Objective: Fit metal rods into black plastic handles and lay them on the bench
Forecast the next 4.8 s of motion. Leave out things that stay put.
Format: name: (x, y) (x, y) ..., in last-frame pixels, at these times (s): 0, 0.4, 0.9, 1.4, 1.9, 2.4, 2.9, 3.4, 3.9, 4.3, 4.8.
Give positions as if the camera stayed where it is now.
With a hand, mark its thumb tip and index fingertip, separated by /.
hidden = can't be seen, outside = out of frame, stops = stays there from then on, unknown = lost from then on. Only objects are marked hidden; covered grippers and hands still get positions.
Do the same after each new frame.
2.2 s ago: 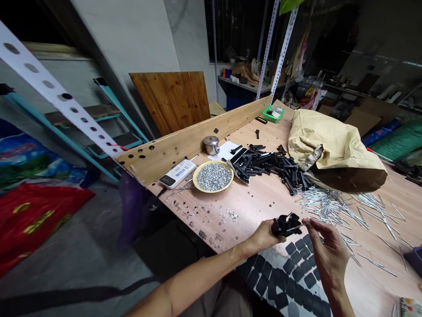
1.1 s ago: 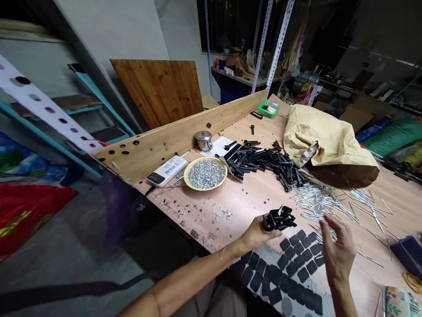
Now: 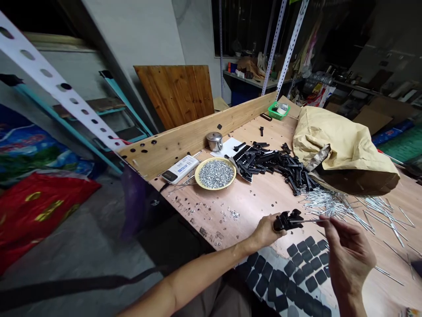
bunch of black plastic handles: (288, 221) (287, 222) (296, 216) (291, 217) (287, 211) (276, 204) (270, 203) (273, 204) (275, 202) (272, 200) (272, 200)
thin metal rod: (309, 220) (295, 218) hidden hidden hidden hidden hidden hidden hidden hidden hidden
black plastic handle with metal rod: hidden hidden hidden hidden hidden hidden hidden (264, 197) (257, 192) (256, 227) (234, 227)
left hand: (284, 233)/(291, 222) (290, 236)/(293, 225) (301, 232)/(293, 205) (293, 225)/(295, 204) (291, 212)/(290, 208) (287, 208)/(286, 202) (285, 209)/(282, 203) (276, 201)/(272, 203) (271, 191)/(270, 195) (267, 256)/(264, 253) (222, 230)/(225, 237)
right hand: (323, 222)/(329, 219) (299, 224)/(298, 217) (296, 218)/(285, 213) (291, 215)/(283, 211) (285, 216)/(284, 212) (303, 215)/(305, 217) (303, 217)/(304, 217) (272, 198)/(276, 206) (270, 215)/(271, 211) (280, 248)/(280, 238) (241, 216)/(241, 214)

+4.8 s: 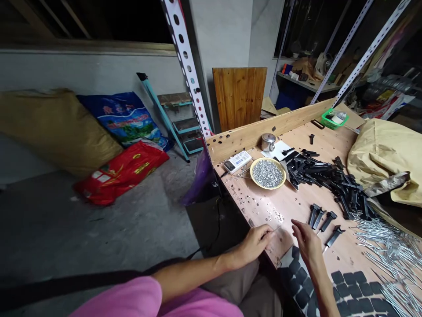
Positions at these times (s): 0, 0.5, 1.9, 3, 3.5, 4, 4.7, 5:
black plastic handle with metal rod: (288, 235) (267, 228) (279, 247) (279, 253) (283, 254) (288, 253) (279, 249) (288, 257)
left hand: (276, 234)/(277, 242) (279, 225)/(278, 227) (295, 251)/(300, 248) (294, 262)/(296, 263) (304, 263)/(305, 264) (309, 262)/(309, 260) (305, 261)/(312, 260) (310, 267)/(309, 271)
right hand: (292, 226)/(288, 223) (285, 219)/(282, 220) (302, 251)/(298, 247) (303, 268)/(295, 259) (309, 263)/(302, 258) (314, 264)/(309, 259) (317, 262)/(311, 263) (317, 271)/(307, 265)

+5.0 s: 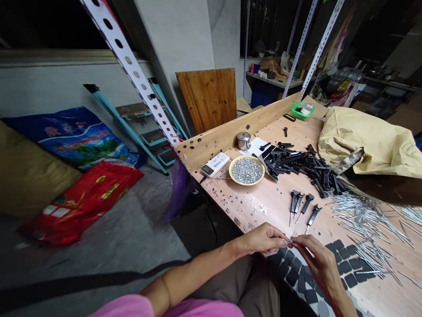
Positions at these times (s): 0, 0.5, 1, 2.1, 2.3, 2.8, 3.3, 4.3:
black plastic handle with metal rod: (272, 240) (274, 243) (266, 238) (281, 248) (282, 248) stops
left hand: (291, 244)/(292, 248) (290, 245)/(292, 246) (288, 245)/(293, 243) (304, 252)/(304, 256) (305, 252)/(305, 253) (303, 253)/(306, 252) (300, 251)/(304, 250) (305, 253)/(310, 254)
right hand: (296, 246)/(288, 243) (299, 249)/(291, 244) (299, 244)/(295, 252) (306, 253)/(299, 249) (308, 253)/(301, 249) (308, 253)/(303, 251) (311, 254)/(303, 251) (317, 255)/(309, 253)

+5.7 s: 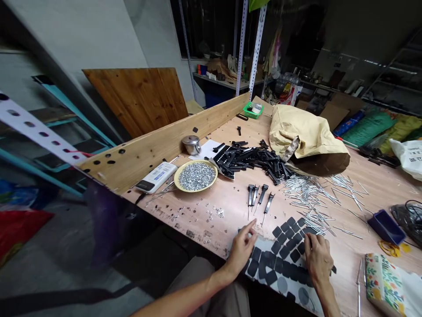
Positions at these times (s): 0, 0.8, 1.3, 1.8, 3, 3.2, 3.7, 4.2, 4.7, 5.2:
black plastic handle with metal rod: (319, 255) (307, 252) (308, 253) hidden hidden hidden hidden hidden hidden hidden
black plastic handle with metal rod: (268, 203) (268, 203) (268, 203) (268, 203) (276, 222) (284, 230) (280, 233) (278, 241) (278, 246) (280, 247)
left hand: (257, 233)/(256, 220) (236, 228)/(235, 218) (237, 229)/(236, 217) (240, 226)/(242, 215) (297, 221)/(301, 222) (295, 230)/(302, 229) (294, 235)/(300, 232) (291, 244)/(297, 245) (296, 253)/(300, 259) (299, 251)/(300, 252)
right hand: (306, 233)/(305, 235) (296, 239)/(295, 246) (294, 239)/(294, 247) unknown

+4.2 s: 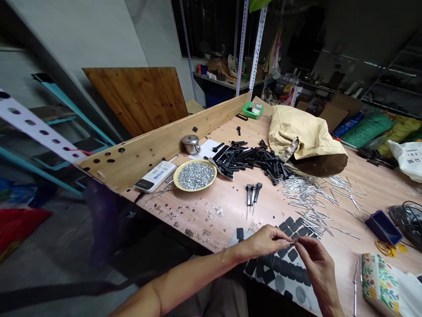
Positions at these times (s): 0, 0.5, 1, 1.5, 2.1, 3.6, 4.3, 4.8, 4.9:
black plastic handle with metal rod: (276, 240) (276, 245) (277, 246) (276, 246) (272, 248) (274, 246) (273, 248) (262, 240) (261, 242)
left hand: (288, 244)/(295, 244) (293, 252)/(297, 258) (296, 250)/(297, 251) (290, 248)/(296, 250) (289, 251)/(292, 250) (294, 253)/(295, 257) (288, 253)/(292, 256) (281, 247)/(284, 249) (281, 248)/(284, 250)
right hand: (296, 244)/(297, 242) (296, 250)/(294, 251) (298, 244)/(295, 249) (295, 246)/(293, 247) (296, 249)/(295, 252) (295, 253)/(291, 252) (295, 256)/(295, 257) (292, 249)/(292, 257) (291, 248)/(290, 254)

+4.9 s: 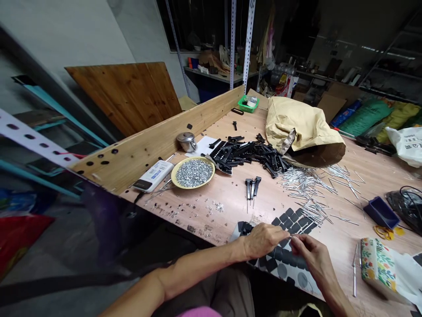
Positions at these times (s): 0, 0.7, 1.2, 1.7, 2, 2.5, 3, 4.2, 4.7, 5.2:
black plastic handle with metal rod: (262, 232) (272, 235) (268, 231) (267, 235) (263, 235) hidden hidden hidden hidden hidden
left hand: (282, 237)/(284, 239) (289, 237)/(293, 237) (284, 232)/(288, 232) (285, 238)/(287, 239) (279, 236)/(282, 238) (208, 207)/(215, 208) (196, 203)/(207, 204) (230, 225)/(238, 225) (237, 231)/(245, 230) (242, 234)/(249, 235)
right hand: (291, 237)/(290, 243) (293, 238)/(291, 238) (288, 231)/(286, 232) (288, 234)/(287, 235) (283, 234)/(282, 234) (235, 220)/(232, 222) (222, 207)/(224, 208) (232, 223)/(235, 225) (241, 231)/(241, 232) (248, 230)/(250, 238)

